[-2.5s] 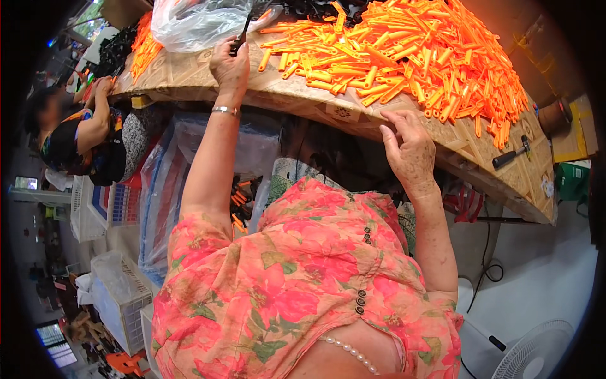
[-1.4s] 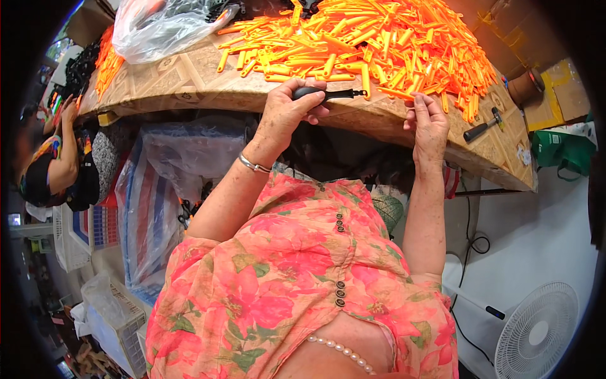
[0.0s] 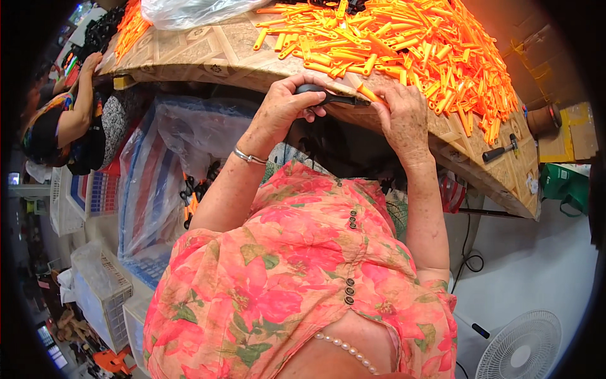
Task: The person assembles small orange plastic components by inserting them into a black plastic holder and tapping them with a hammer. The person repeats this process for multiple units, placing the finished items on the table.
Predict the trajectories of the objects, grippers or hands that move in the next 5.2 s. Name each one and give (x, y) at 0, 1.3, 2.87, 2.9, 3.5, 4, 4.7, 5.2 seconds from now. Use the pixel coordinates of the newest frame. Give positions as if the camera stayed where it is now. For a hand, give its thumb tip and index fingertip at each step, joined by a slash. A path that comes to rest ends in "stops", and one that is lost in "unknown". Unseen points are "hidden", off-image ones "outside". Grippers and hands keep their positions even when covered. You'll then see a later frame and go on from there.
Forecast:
black pasta server head: (327, 95) (367, 99) (374, 106) (374, 106) (385, 118) (373, 117) (374, 138) (355, 115)
orange plastic handle half: (372, 96) (410, 134) (407, 156) (407, 156) (407, 169) (419, 166) (419, 160) (401, 141)
left hand: (323, 94)/(326, 87) (384, 110)/(393, 109) (395, 147)/(401, 129) (394, 148)/(400, 128) (391, 161)/(386, 155) (390, 135)/(404, 131) (390, 149)/(406, 142) (377, 121)/(387, 119)
right hand: (375, 105)/(382, 95) (409, 137)/(408, 125) (396, 149)/(402, 143) (396, 149)/(402, 144) (394, 163)/(402, 166) (406, 155)/(417, 157) (412, 159)/(418, 158) (462, 118)/(467, 115)

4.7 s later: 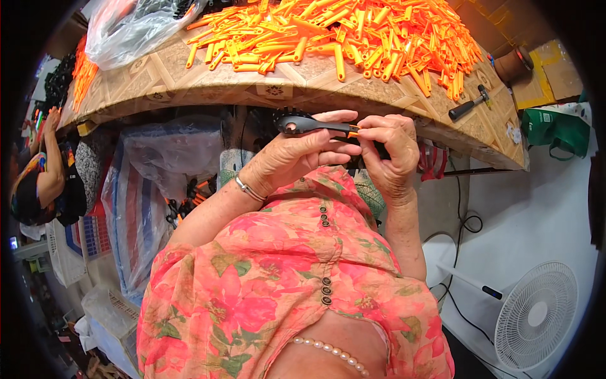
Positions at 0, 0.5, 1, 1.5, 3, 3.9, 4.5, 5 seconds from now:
black pasta server head: (312, 124) (292, 106) (302, 106) (299, 110) (299, 110) (309, 111) (302, 101) (300, 116)
orange plastic handle half: (367, 135) (346, 120) (349, 121) (349, 128) (353, 130) (361, 142) (353, 136) (359, 131)
orange plastic handle half: hidden (418, 79) (399, 106) (355, 120) (351, 127) (359, 139) (352, 133) (359, 129)
left hand: (330, 131)/(351, 119) (314, 106)/(327, 100) (324, 108)/(334, 102) (331, 121)/(335, 114) (335, 126)/(340, 113) (336, 135)/(345, 122) (333, 126)/(339, 113) (333, 125)/(338, 92)
right hand: (362, 136)/(365, 134) (417, 79)/(423, 74) (400, 107)/(399, 106) (361, 124)/(359, 119) (351, 134)/(353, 114) (346, 137)/(353, 131) (348, 136)/(351, 130) (361, 132)/(362, 120)

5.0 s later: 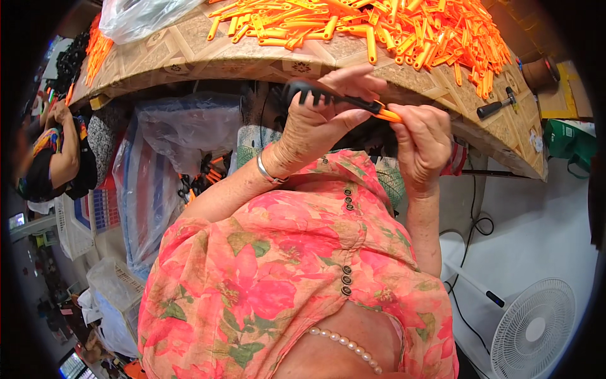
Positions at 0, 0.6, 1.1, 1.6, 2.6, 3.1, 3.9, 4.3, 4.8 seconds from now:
black pasta server head: (329, 95) (343, 133) (336, 102) (344, 92) (339, 94) (338, 91) stops
orange plastic handle half: (390, 117) (378, 90) (353, 61) (358, 50) (354, 56) (351, 50) stops
orange plastic handle half: (390, 115) (377, 89) (352, 60) (357, 49) (353, 55) (350, 49) stops
small hammer with black grip: (496, 106) (496, 106) (506, 117) (439, 94) (386, 78) (386, 87) (377, 85) (369, 79) (385, 76)
left hand: (364, 108)/(371, 74) (357, 117)/(367, 111) (350, 88)/(352, 82) (351, 77)/(358, 79) (348, 78)/(354, 79) (345, 73)/(352, 77) stops
right hand: (392, 119)/(395, 106) (433, 105)/(438, 84) (495, 118)/(502, 114) (441, 133)/(446, 106) (403, 116)/(400, 83) (405, 127)/(401, 94) (396, 126)/(392, 92) (394, 119)/(388, 85) (399, 122)/(397, 88)

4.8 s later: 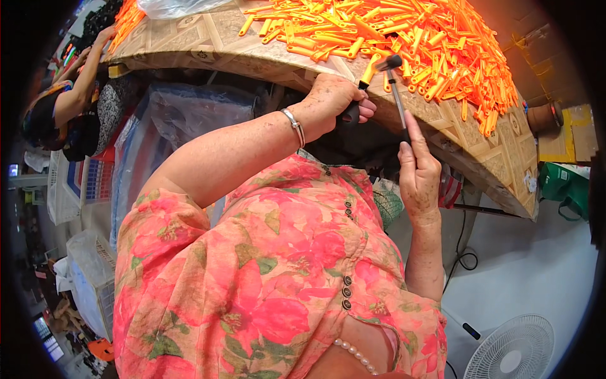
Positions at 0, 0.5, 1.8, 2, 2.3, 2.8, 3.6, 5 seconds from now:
black pasta server head: (353, 106) (344, 110) (339, 105) (340, 102) (338, 97) (317, 108) hidden hidden
orange plastic handle half: (370, 70) (367, 69) (358, 72) (363, 74) (359, 74) (345, 62) hidden hidden
orange plastic handle half: (369, 69) (366, 68) (357, 71) (362, 73) (358, 73) (344, 61) hidden hidden
small hammer with black grip: (398, 100) (425, 110) (397, 115) (390, 106) (378, 102) (431, 104) (509, 150) (509, 150)
left hand: (363, 92)/(368, 97) (352, 91)/(362, 98) (349, 90)/(352, 100) (349, 87)/(349, 100) (348, 84)/(344, 98) (324, 86)/(328, 97) (207, 88)/(213, 81) outside
right hand: (403, 145)/(406, 114) (420, 147)/(429, 122) (400, 157)/(405, 129) (394, 147)/(399, 120) (391, 137)/(394, 109) (426, 140)/(437, 116) (453, 113)/(459, 102) (408, 95)/(412, 88)

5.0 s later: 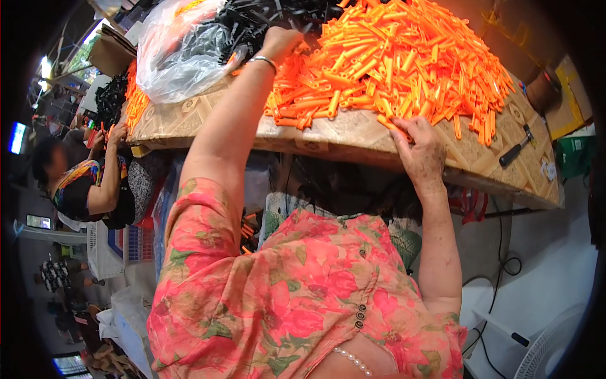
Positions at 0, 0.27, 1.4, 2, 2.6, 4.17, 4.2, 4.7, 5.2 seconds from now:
black pasta server head: hidden (281, 46) (366, 111) (332, 118) (323, 118) (282, 114) (282, 114) (299, 119) (343, 132)
black pasta server head: hidden (281, 46) (366, 111) (332, 118) (323, 118) (282, 114) (282, 114) (299, 119) (343, 132)
orange plastic handle half: (393, 127) (392, 127) (435, 113) (434, 118) hidden hidden hidden hidden hidden
orange plastic handle half: hidden hidden hidden hidden hidden (319, 97) (321, 93) (366, 142) (387, 147)
left hand: (303, 36)/(302, 41) (286, 38)/(286, 41) (378, 119)/(385, 119) (345, 125)/(355, 120) (338, 128)/(347, 123) (296, 118)/(304, 118) (294, 117)/(304, 117) (306, 122)/(322, 117) (358, 143)/(373, 133)
right hand: (396, 133)/(400, 124) (396, 131)/(399, 125) (443, 117)/(442, 112) (440, 113)/(444, 100) (388, 103)/(390, 91) (324, 102)/(319, 94) (326, 96)/(322, 88) (366, 130)/(364, 131) (388, 146)/(389, 142)

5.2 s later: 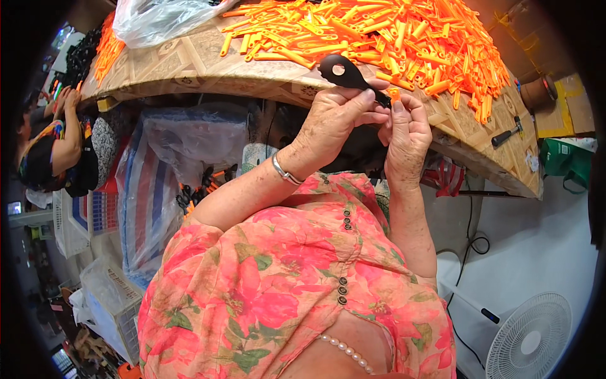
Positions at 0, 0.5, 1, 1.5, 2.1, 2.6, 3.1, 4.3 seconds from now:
black pasta server head: (352, 79) (369, 149) (362, 142) (382, 91) (346, 89) (349, 102) (344, 102) (353, 101)
black pasta server head: (352, 79) (369, 149) (362, 142) (382, 91) (346, 89) (349, 102) (344, 102) (353, 101)
orange plastic handle half: (395, 102) (395, 140) (380, 141) (420, 125) (401, 128) (399, 144) (396, 141) (401, 146)
left hand: (369, 92)/(383, 86) (367, 146)/(382, 145) (363, 147)/(365, 146) (367, 110)/(355, 81) (364, 103)/(374, 104) (365, 113)/(373, 110) (368, 115)/(375, 112) (382, 133)/(387, 121)
right hand: (396, 101)/(396, 98) (397, 143)/(397, 135) (383, 145)/(381, 137) (427, 129)/(422, 121) (402, 132)/(399, 122) (395, 137)/(398, 125) (392, 134)/(393, 127) (388, 139)/(393, 132)

